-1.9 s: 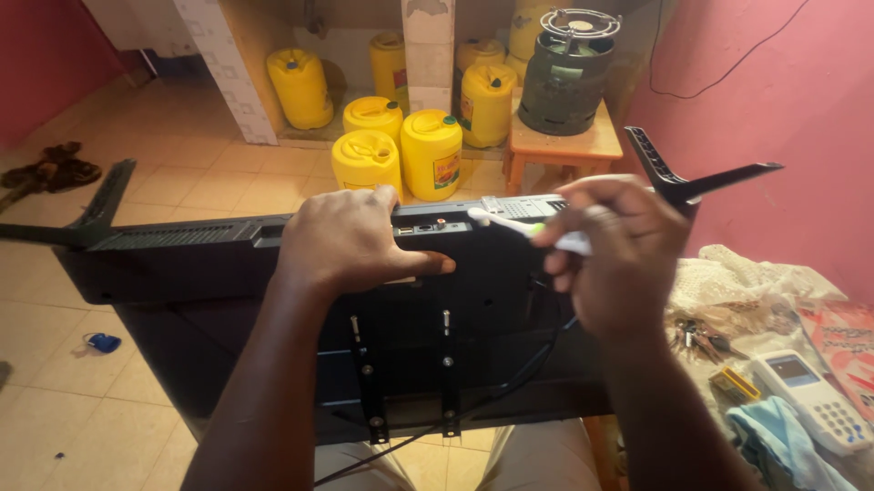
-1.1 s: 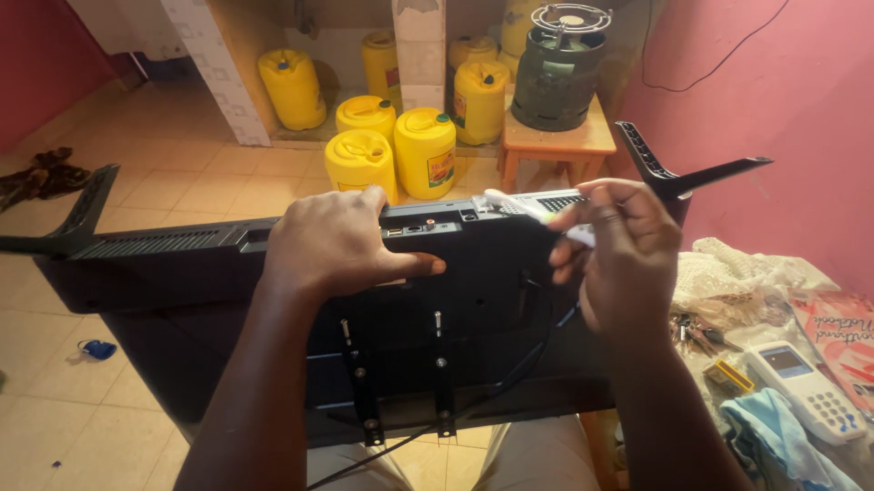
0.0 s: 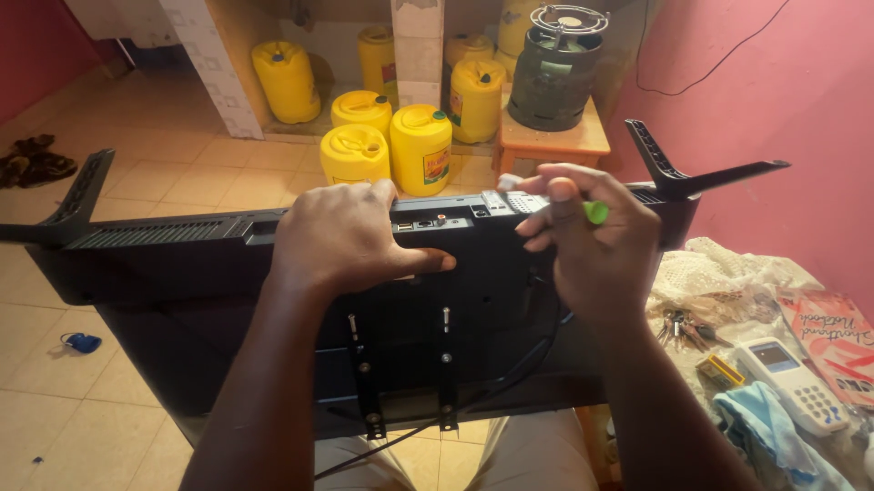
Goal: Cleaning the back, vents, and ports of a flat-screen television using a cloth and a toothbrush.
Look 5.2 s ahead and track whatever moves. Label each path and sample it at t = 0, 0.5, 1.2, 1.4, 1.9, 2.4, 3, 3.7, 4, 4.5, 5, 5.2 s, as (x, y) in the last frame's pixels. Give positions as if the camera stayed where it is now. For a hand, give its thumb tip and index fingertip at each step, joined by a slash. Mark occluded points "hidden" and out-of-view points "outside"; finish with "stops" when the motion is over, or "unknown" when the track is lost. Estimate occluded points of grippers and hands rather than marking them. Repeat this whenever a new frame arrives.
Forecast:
white and green toothbrush: (549, 198) (550, 225) (514, 208) (513, 219) (561, 231) (495, 217) (519, 235) (518, 246) (520, 234) (400, 244) (383, 234) (353, 201)
left hand: (451, 271)/(379, 214) (454, 270)/(380, 209) (454, 269)/(377, 217) (451, 270)/(376, 221) (449, 264)/(375, 217) (452, 267)/(378, 214) (450, 265)/(377, 213) (450, 263)/(375, 218) (452, 264)/(376, 215) (416, 203)/(406, 206) (403, 190)/(391, 206) (369, 167)/(384, 177)
right hand: (558, 179)/(543, 173) (570, 210)/(549, 211) (522, 189)/(504, 189) (522, 209)/(506, 204) (609, 224)/(593, 224) (516, 201)/(501, 199) (553, 212)/(534, 214) (557, 223)/(533, 225) (526, 252)/(526, 232) (369, 322)/(373, 285) (433, 176)/(477, 195) (430, 185)/(473, 212)

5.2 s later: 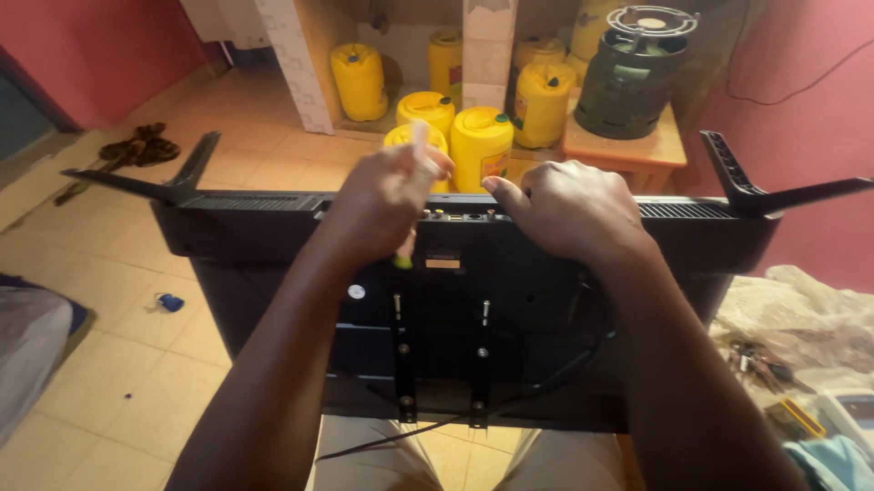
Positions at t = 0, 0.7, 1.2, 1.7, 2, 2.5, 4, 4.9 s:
white and green toothbrush: (412, 195) (338, 223) (318, 222) (313, 226) (310, 223) (323, 220) (341, 220) (376, 224)
left hand: (430, 163)/(443, 174) (346, 199)/(357, 210) (310, 239)/(328, 198) (302, 235)/(320, 215) (305, 230)/(319, 219) (323, 234)/(339, 212) (340, 231)/(355, 216) (376, 237)/(394, 226)

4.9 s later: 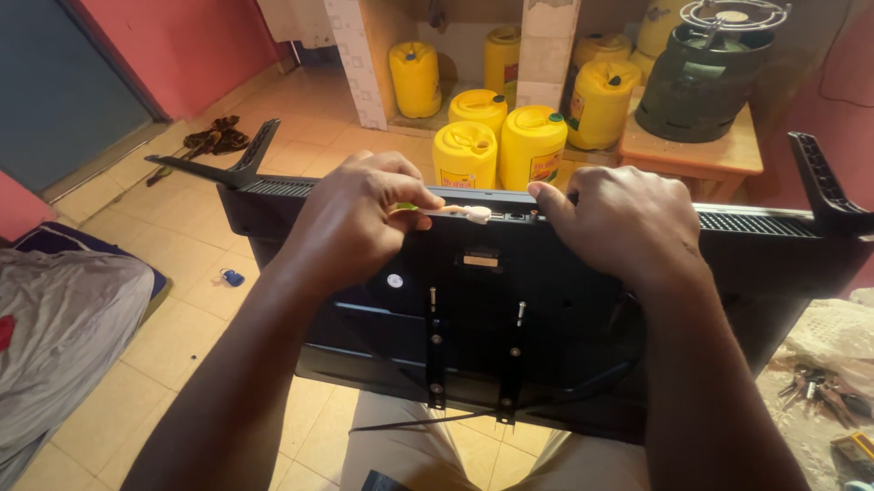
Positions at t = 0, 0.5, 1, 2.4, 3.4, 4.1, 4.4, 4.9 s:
white and green toothbrush: (421, 210) (415, 208) (411, 208) (458, 214) (482, 212) (483, 216) (444, 215) (456, 213)
left hand: (420, 222)/(438, 213) (411, 218)/(428, 217) (401, 223)/(419, 214) (445, 229)/(469, 218) (485, 226)/(491, 211) (473, 232)/(497, 222) (441, 232)/(456, 217) (447, 228)/(470, 220)
right hand: (535, 193)/(580, 216) (534, 191)/(579, 220) (531, 194)/(579, 217) (541, 179)/(576, 201) (574, 181)/(586, 188) stops

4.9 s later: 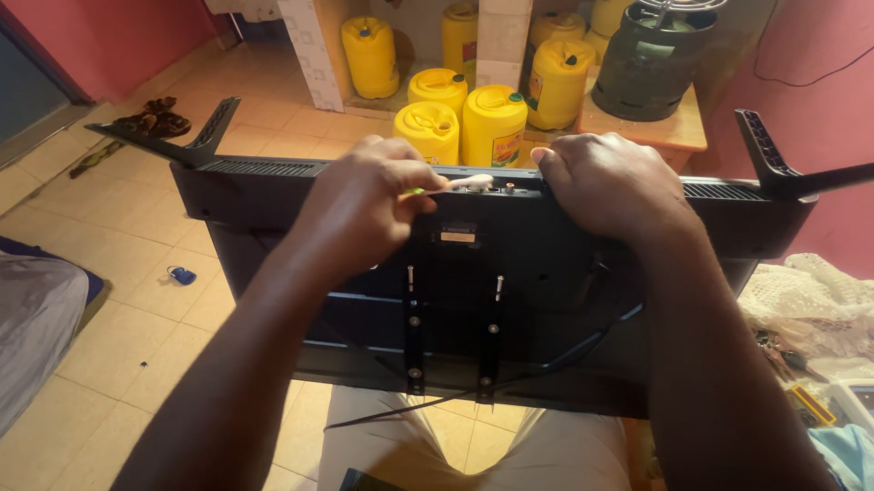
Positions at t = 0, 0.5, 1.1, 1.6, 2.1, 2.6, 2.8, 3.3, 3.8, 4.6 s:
white and green toothbrush: (426, 190) (423, 188) (374, 191) (403, 191) (314, 190) (321, 199) (331, 205) (327, 209) (395, 203) (300, 209)
left hand: (418, 206)/(440, 196) (421, 202)/(434, 192) (377, 206)/(382, 193) (410, 203)/(419, 185) (319, 200)/(322, 184) (323, 212)/(332, 193) (334, 215)/(339, 199) (331, 221)/(339, 204) (402, 217)/(410, 202) (309, 216)/(308, 203)

